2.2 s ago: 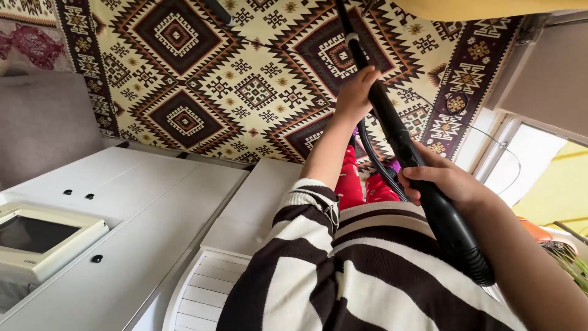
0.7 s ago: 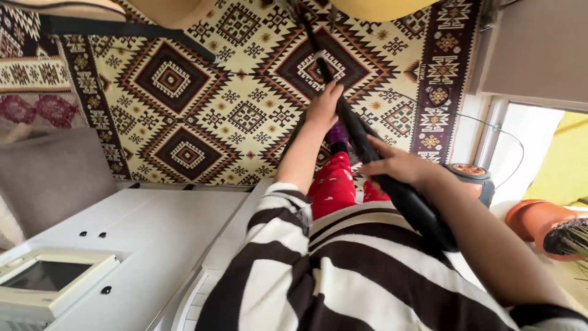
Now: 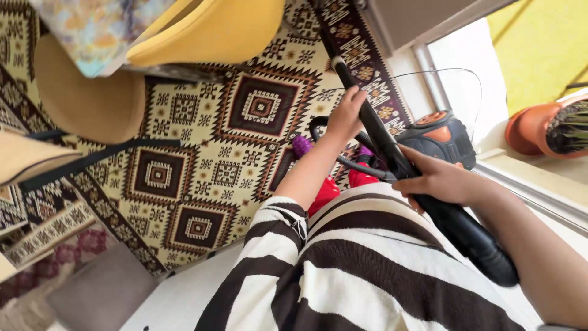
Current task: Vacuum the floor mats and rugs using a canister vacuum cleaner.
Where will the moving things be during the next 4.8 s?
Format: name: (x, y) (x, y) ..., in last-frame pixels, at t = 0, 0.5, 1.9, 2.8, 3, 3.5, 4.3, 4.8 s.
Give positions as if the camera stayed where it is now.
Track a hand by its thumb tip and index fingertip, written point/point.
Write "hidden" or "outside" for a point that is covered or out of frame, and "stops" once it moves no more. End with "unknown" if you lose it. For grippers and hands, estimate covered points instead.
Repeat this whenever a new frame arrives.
black vacuum wand with hose: (372, 121) (377, 90) (371, 107) (372, 111) (391, 106) (402, 110) (377, 133) (365, 129)
left hand: (366, 113)/(366, 93) (359, 97)/(371, 61) (357, 110)/(369, 88) (362, 111)/(372, 89) (375, 95)/(381, 86) (384, 106)/(396, 90) (361, 133)/(373, 111) (354, 133)/(364, 110)
right hand: (388, 187)/(389, 150) (388, 133)/(389, 98) (378, 160)/(387, 125) (387, 164)/(391, 126) (409, 149)/(403, 121) (416, 161)/(412, 128) (398, 183)/(392, 145) (388, 186)/(384, 146)

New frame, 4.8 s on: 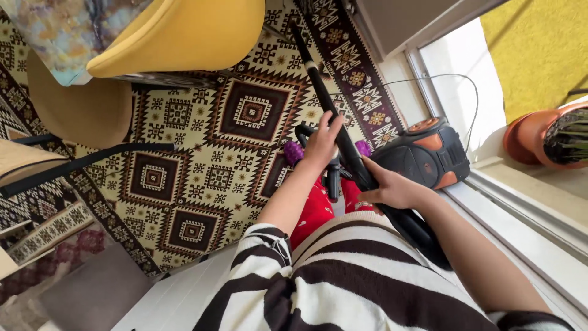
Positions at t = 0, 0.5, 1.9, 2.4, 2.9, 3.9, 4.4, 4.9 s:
black vacuum wand with hose: (342, 136) (282, 88) (367, 121) (356, 140) (296, 166) (388, 137) (374, 157) (254, 194)
black vacuum floor nozzle: (333, 178) (272, 146) (267, 152) (243, 169) (229, 176) (287, 139) (274, 154) (224, 191)
left hand: (335, 139)/(344, 115) (263, 117)/(246, 104) (265, 166)/(263, 171) (250, 171)/(258, 171) (237, 174)/(249, 175) (293, 149)/(299, 152) (287, 158)/(291, 160) (250, 183)/(262, 176)
right hand: (359, 198)/(359, 155) (276, 127)/(293, 94) (387, 175)/(383, 144) (409, 216)/(401, 173) (365, 231)/(354, 187) (402, 200)/(413, 160) (440, 256)/(433, 197) (347, 241)/(315, 197)

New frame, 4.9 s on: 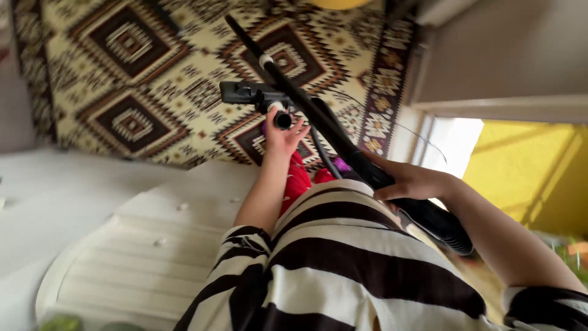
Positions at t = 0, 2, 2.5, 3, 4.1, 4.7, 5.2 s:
black vacuum wand with hose: (312, 112) (243, 95) (242, 99) (262, 108) (244, 89) (164, 81) outside
black vacuum floor nozzle: (259, 95) hidden outside outside (142, 90) (62, 115) outside
right hand: (377, 199)/(361, 151) (311, 89)/(300, 83) (323, 92)/(313, 89) (334, 100)/(329, 100) (270, 101)/(263, 80) (201, 66)/(177, 54) outside/(9, 40)

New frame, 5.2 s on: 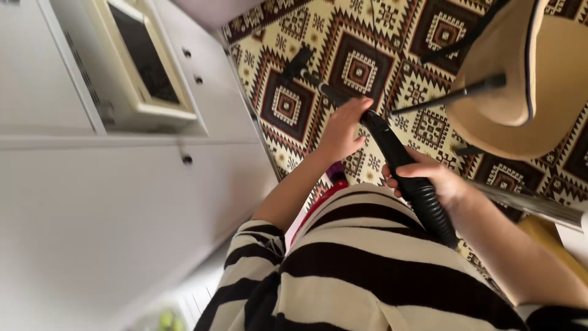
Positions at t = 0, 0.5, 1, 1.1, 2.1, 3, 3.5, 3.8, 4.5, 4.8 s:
black vacuum wand with hose: (366, 116) (346, 37) outside outside outside outside outside outside outside outside
black vacuum floor nozzle: (297, 63) (279, 4) outside outside outside outside outside outside outside outside
left hand: (362, 129)/(365, 96) (361, 57)/(358, 48) outside outside outside outside outside outside outside outside
right hand: (403, 172)/(386, 154) (386, 74)/(379, 73) outside outside outside outside outside outside outside outside

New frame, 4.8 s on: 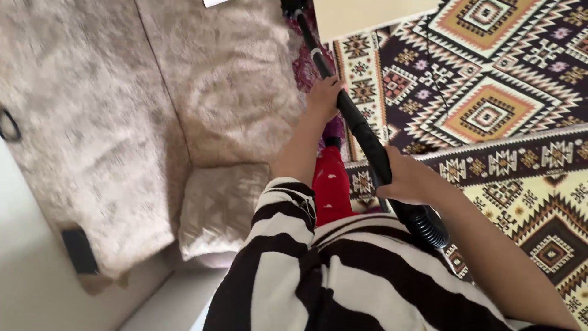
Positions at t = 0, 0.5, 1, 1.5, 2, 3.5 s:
black vacuum wand with hose: (347, 107) (363, 184) (360, 165) (372, 176) (365, 173) (386, 164)
black vacuum floor nozzle: (292, 6) (327, 101) (327, 91) (333, 86) (340, 91) (332, 62)
left hand: (339, 98)/(345, 90) (353, 166)/(357, 159) (352, 145)/(359, 142) (356, 159)/(365, 151) (355, 149)/(358, 144) (374, 142)/(370, 137)
right hand: (380, 194)/(385, 155) (393, 276)/(404, 245) (381, 248)/(394, 214) (405, 269)/(413, 213) (408, 263)/(396, 211) (389, 177)/(384, 169)

